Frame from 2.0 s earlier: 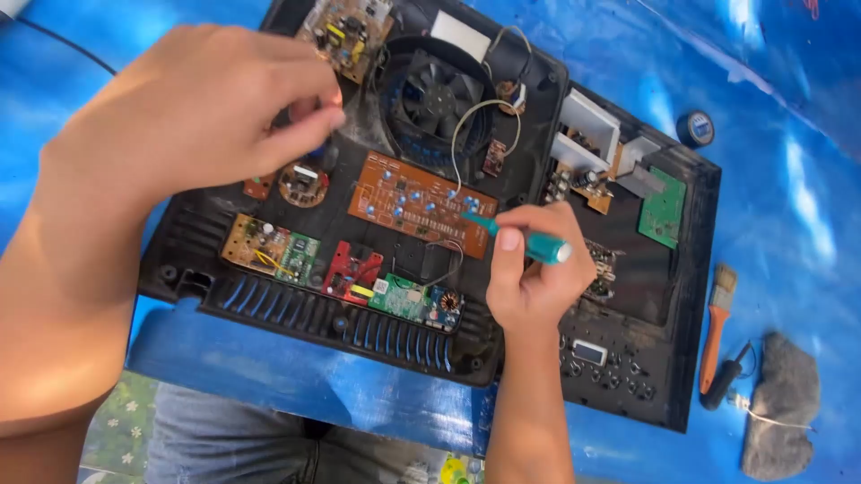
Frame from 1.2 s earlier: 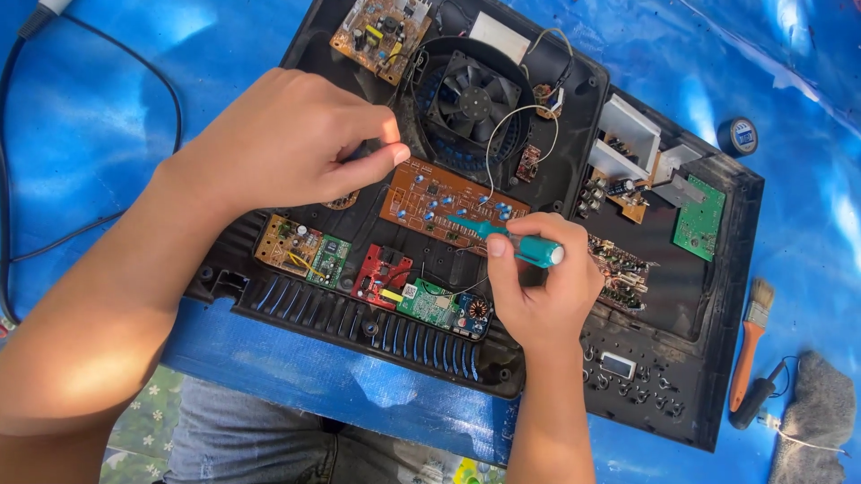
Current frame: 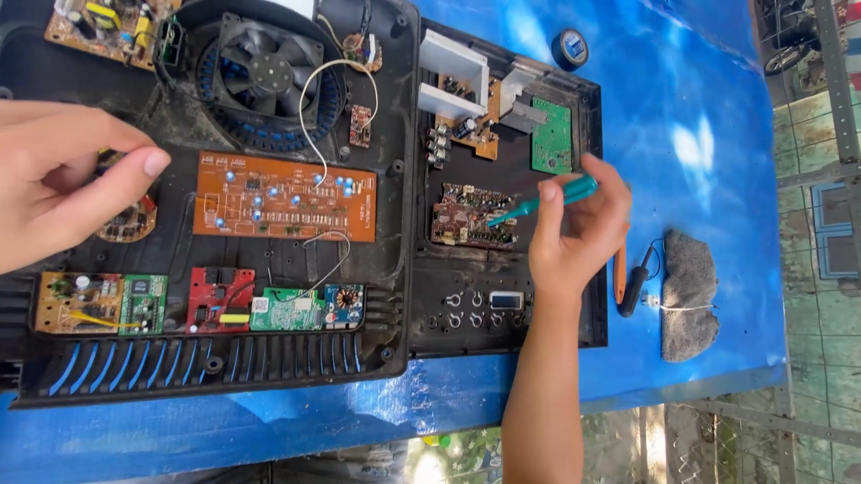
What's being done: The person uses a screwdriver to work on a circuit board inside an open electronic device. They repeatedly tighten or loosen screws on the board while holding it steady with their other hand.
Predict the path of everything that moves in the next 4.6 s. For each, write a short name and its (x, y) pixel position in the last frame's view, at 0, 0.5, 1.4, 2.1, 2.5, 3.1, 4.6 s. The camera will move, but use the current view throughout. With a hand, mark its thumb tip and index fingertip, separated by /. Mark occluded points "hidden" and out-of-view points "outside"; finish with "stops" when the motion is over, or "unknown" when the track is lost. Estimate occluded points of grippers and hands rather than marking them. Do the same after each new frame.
teal screwdriver: (541, 202) (546, 200) (547, 201) (559, 209) (554, 206) (557, 200) (557, 208)
left hand: (156, 162)/(150, 162) (151, 156)/(148, 154) (147, 154)/(145, 155) (468, 252)/(466, 203) (455, 236)/(494, 174) (455, 230)/(496, 170) (450, 232)/(487, 176)
right hand: (552, 188)/(586, 163) (560, 185)/(591, 174) (565, 177)/(591, 175) (581, 197)/(591, 175) (575, 191)/(588, 173) (585, 178)/(593, 168) (588, 191)/(600, 186)

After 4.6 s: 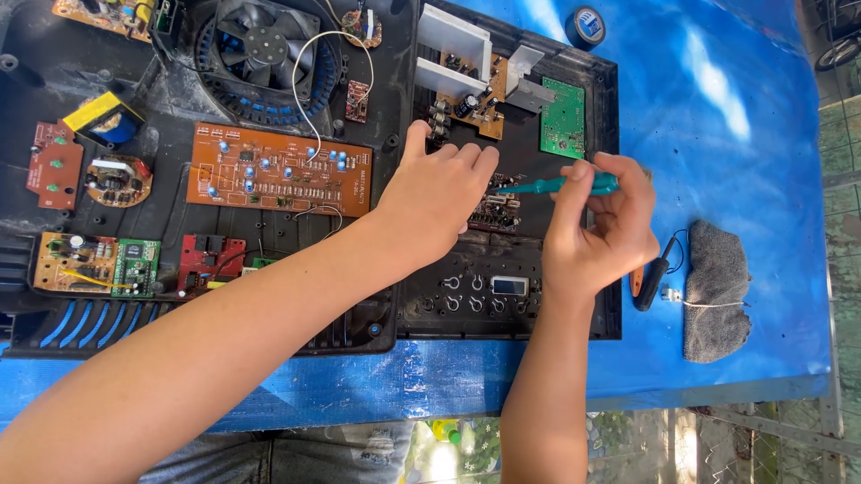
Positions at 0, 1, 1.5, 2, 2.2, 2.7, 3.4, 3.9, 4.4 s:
left hand: (451, 217)/(488, 157) (453, 219)/(486, 158) (452, 217)/(486, 158) (450, 217)/(486, 160) (451, 217)/(486, 161) (448, 211)/(486, 159) (446, 199)/(487, 159) stops

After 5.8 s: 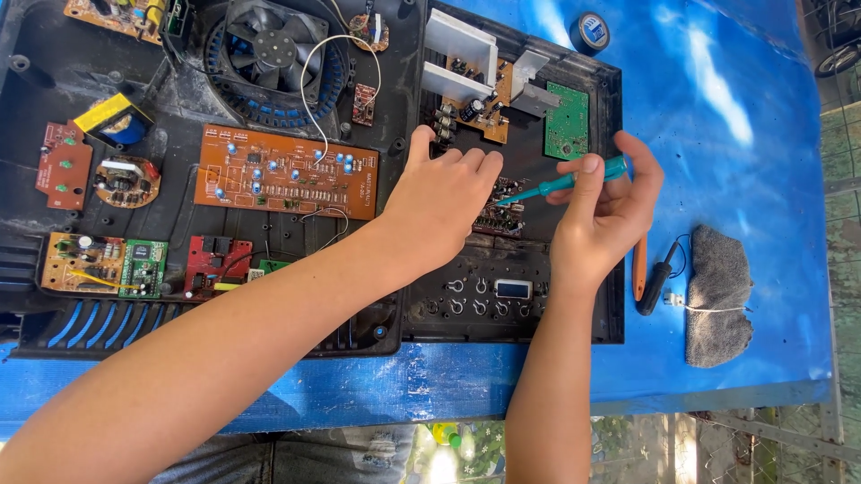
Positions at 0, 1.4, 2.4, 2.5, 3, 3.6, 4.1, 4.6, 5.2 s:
left hand: (452, 207)/(492, 164) (457, 212)/(495, 164) (455, 222)/(496, 153) stops
right hand: (601, 160)/(618, 141) (573, 164)/(574, 167) (578, 171)/(584, 170) (575, 168)/(579, 169) (575, 170)/(580, 171) (574, 169)/(580, 169) (583, 172)/(590, 172) (568, 173)/(575, 173) (591, 173)/(594, 172)

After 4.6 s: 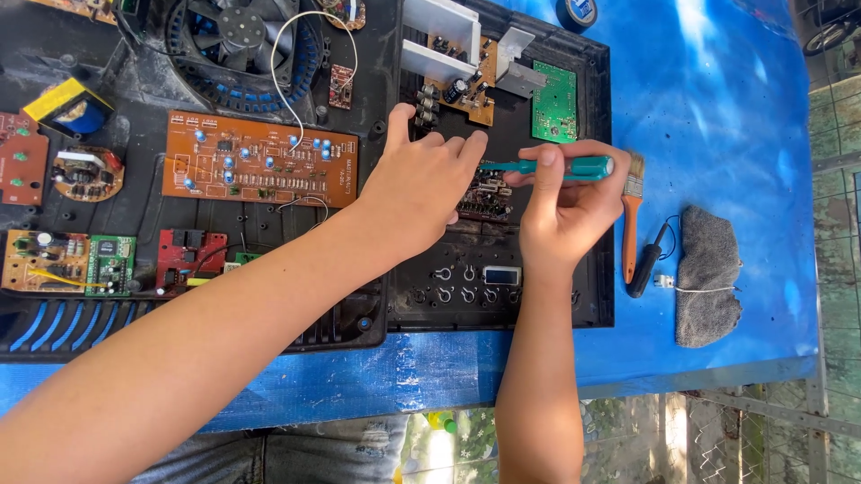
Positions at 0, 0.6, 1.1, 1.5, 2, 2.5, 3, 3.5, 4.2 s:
teal screwdriver: (543, 167) (556, 168) (541, 164) (555, 167) (553, 165) (536, 162) (556, 166) (567, 168) (558, 165)
left hand: (446, 210)/(476, 140) (444, 209)/(475, 142) (444, 209)/(475, 140) (445, 211)/(475, 141) (445, 210)/(475, 141) (445, 210)/(476, 141) (443, 210)/(474, 141) (443, 209)/(474, 143) (447, 210)/(468, 173)
right hand: (553, 151)/(560, 151) (577, 150)/(580, 150) (551, 143)/(561, 144) (571, 148)/(576, 149) (574, 148)/(573, 147) (550, 141)/(552, 142) (573, 149)/(578, 148) (582, 148)/(585, 148) (579, 144)/(576, 147)

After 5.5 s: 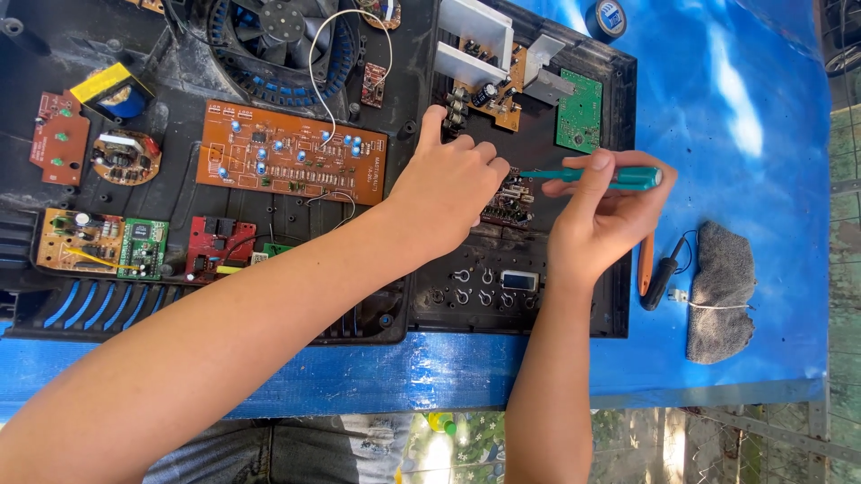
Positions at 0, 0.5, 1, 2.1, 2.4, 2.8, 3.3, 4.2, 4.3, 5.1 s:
teal screwdriver: (587, 176) (579, 176) (574, 177) (589, 178) (566, 173) (563, 176) (568, 168) (587, 174) (580, 172) (575, 168)
right hand: (611, 156)/(607, 157) (601, 157)/(601, 158) (593, 155)/(595, 157) (613, 157)/(643, 147) (575, 151)/(604, 146) (589, 161)/(607, 151) (605, 165)/(620, 136) (621, 171)/(650, 155) (609, 164)/(637, 153) (602, 159)/(629, 146)

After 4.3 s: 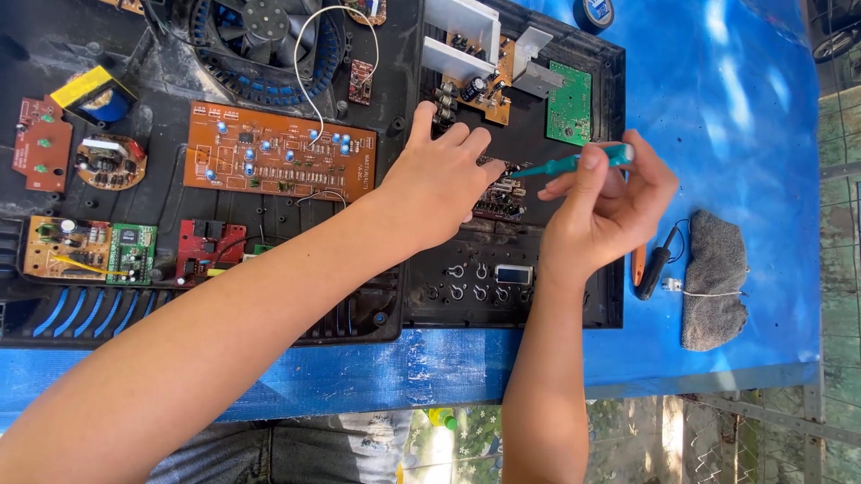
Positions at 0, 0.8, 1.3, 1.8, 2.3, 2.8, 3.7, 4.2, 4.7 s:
teal screwdriver: (569, 164) (564, 160) (566, 158) (559, 156) (559, 159) (560, 161) (590, 167) (577, 166) (574, 164)
right hand: (597, 155)/(626, 143) (591, 150)/(617, 136) (596, 152)/(620, 133) (596, 151)/(607, 124) (584, 153)/(601, 135) (580, 153)/(602, 149) (624, 170)/(640, 160) (608, 160)/(625, 154) (603, 155)/(619, 155)

